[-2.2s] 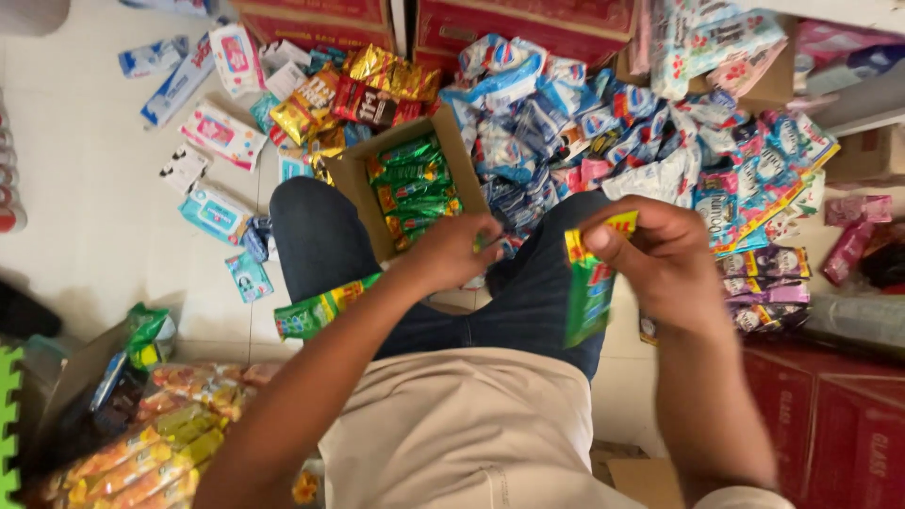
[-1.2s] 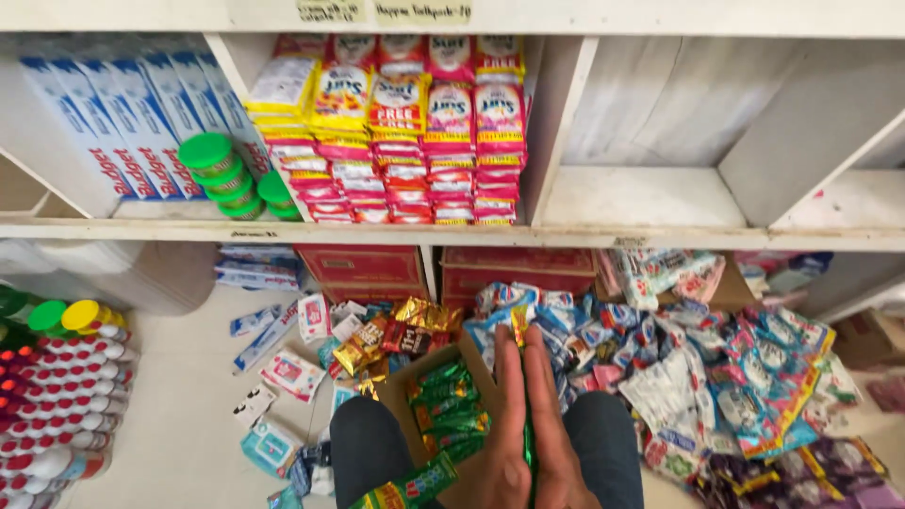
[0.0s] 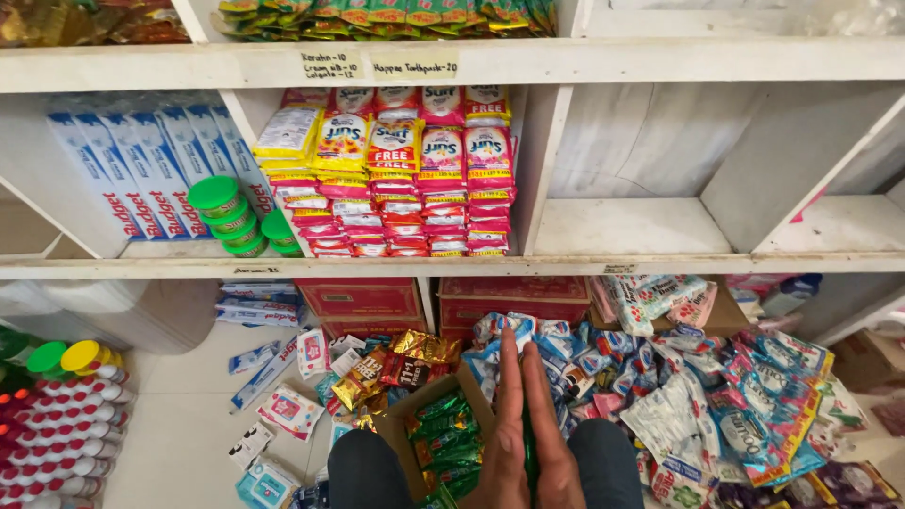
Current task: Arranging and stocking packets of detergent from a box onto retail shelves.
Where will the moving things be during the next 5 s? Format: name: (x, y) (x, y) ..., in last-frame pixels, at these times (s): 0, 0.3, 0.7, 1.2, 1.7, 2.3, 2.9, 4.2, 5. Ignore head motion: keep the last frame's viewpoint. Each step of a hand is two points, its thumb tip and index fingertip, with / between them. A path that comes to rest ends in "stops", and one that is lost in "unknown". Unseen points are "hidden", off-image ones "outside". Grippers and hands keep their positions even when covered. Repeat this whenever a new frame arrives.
green Hapee toothpaste sachet: (529, 438) (536, 486) (494, 482) (537, 436) (535, 432) (494, 408) (507, 401) outside outside
left hand: (496, 417)/(501, 336) (517, 424)/(532, 350) (506, 464)/(517, 363) (528, 483)/(551, 453) (511, 482)/(522, 479) (447, 376)/(449, 377) (492, 328)/(482, 334) outside outside
right hand: (516, 426)/(534, 356) (567, 398)/(550, 323) (519, 363)/(511, 369) (564, 368)/(563, 368) (576, 370)/(579, 370) (563, 457)/(547, 418) (533, 476)/(525, 455) (622, 23)/(619, 37) (619, 21)/(615, 39)

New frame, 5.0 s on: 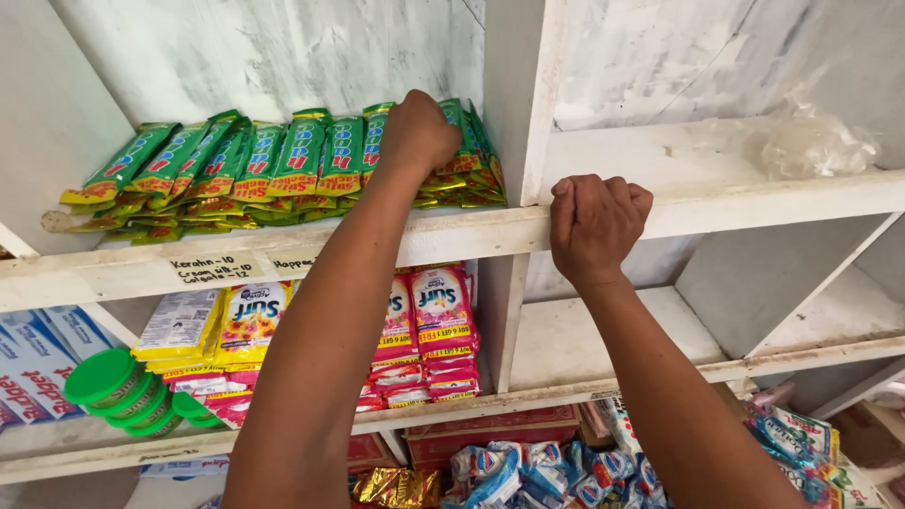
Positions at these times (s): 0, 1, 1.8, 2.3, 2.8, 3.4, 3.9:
left hand: (446, 136)/(439, 135) outside outside outside outside outside outside
right hand: (563, 180)/(561, 195) (548, 291)/(548, 288) outside outside outside outside outside

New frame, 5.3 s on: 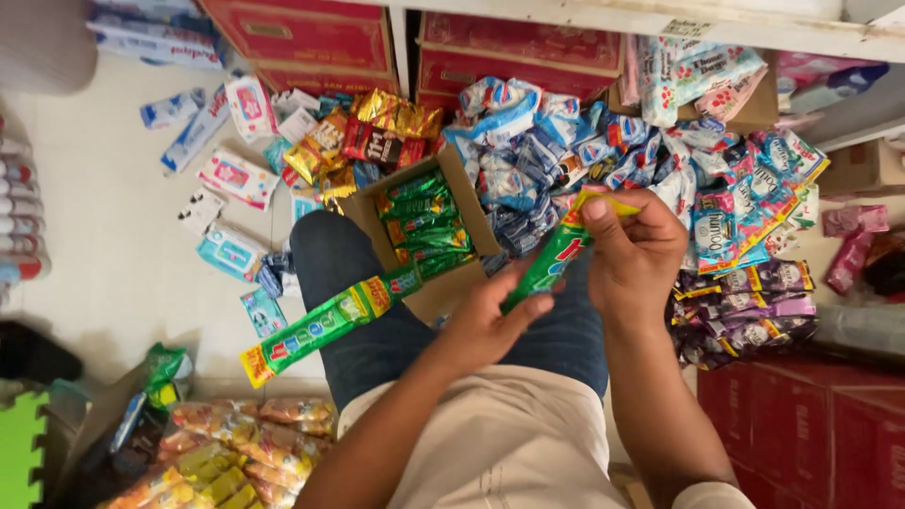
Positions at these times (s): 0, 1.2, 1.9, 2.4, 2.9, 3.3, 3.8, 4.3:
green Hapee toothpaste sachet: (557, 254) (595, 303) (594, 306) (495, 255) (516, 215) outside outside outside
left hand: (546, 306)/(554, 266) (547, 379)/(558, 381) (547, 396)/(537, 406) (427, 242)/(437, 237) (507, 189)/(498, 148) outside outside outside
right hand: (596, 205)/(594, 203) (631, 178)/(654, 205) (624, 171)/(653, 211) (587, 243)/(586, 246) (538, 259)/(532, 244) (587, 58)/(583, 28) outside outside

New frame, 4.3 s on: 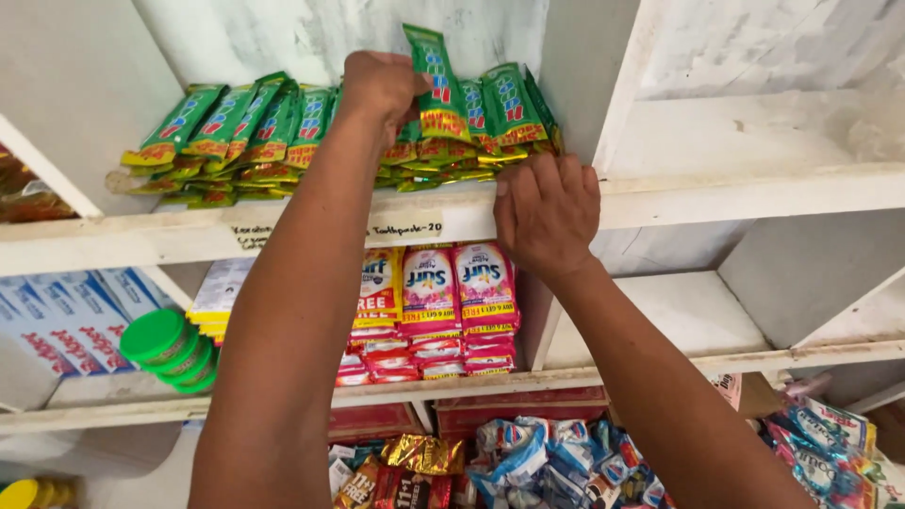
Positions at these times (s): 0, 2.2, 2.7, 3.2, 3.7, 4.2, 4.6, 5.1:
left hand: (429, 76)/(416, 63) outside outside outside outside outside outside outside

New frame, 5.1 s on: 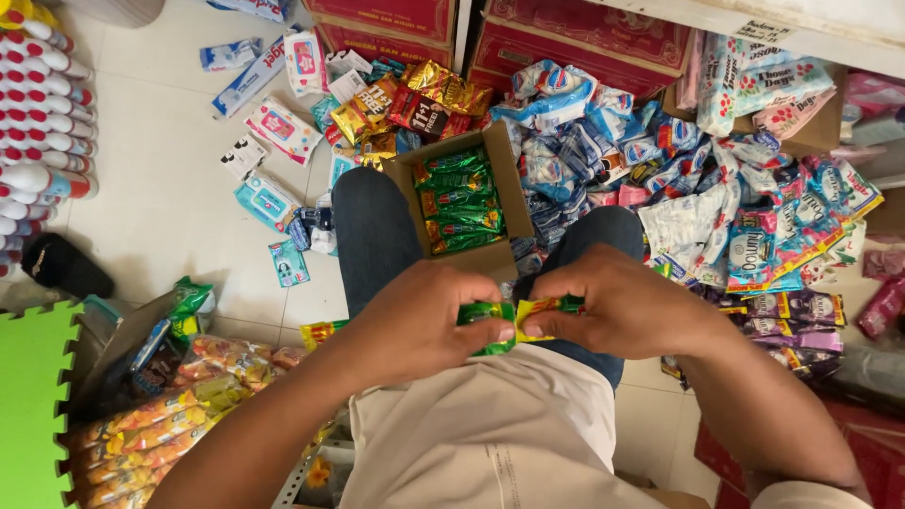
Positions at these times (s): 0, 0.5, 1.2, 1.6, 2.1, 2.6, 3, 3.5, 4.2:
green Hapee toothpaste sachet: (552, 314) (595, 278) (551, 274) (594, 286) (614, 317) (627, 329) (645, 337) (626, 284) (557, 341)
green Hapee toothpaste sachet: (474, 325) (383, 312) (379, 306) stops
left hand: (511, 335)/(496, 321) (397, 248)/(395, 249) (440, 265)/(418, 211) (567, 328)/(581, 314) (564, 351)/(569, 333) (573, 364)/(571, 358) (582, 406)/(589, 287) (605, 402)/(568, 248) (539, 405)/(505, 293)
right hand: (528, 334)/(535, 325) (583, 288)/(585, 281) (604, 227)/(584, 219) (653, 199)/(630, 205) (643, 203)/(648, 216) (605, 196)/(667, 241) (626, 181)/(646, 221) (600, 387)/(612, 243) (513, 439)/(583, 329)

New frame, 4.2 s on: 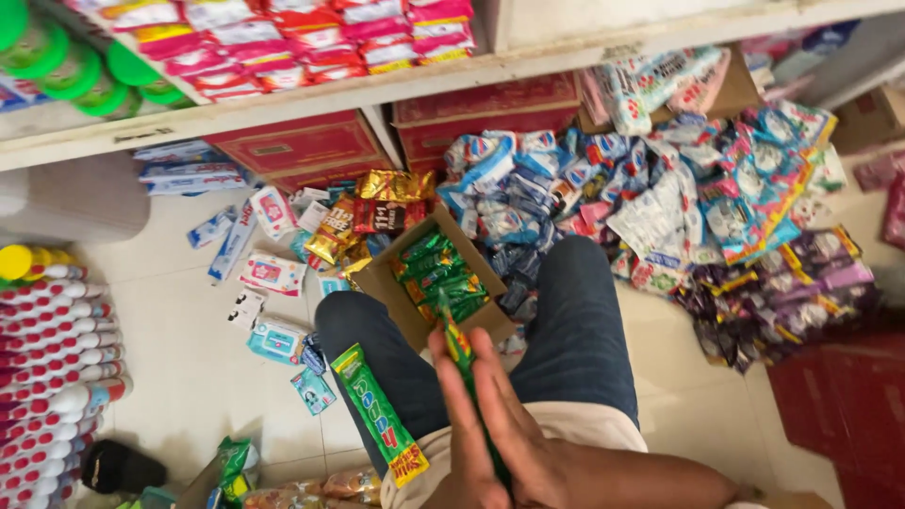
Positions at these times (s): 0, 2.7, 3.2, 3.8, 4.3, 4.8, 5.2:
green Hapee toothpaste sachet: (474, 389) outside outside stops
green Hapee toothpaste sachet: (378, 413) hidden hidden (376, 334) (447, 339) (431, 323) (401, 262)
right hand: (477, 492)/(495, 370) outside outside (424, 222)/(421, 220) (435, 275)/(426, 279) (450, 261)/(438, 277) (452, 304)/(447, 289)

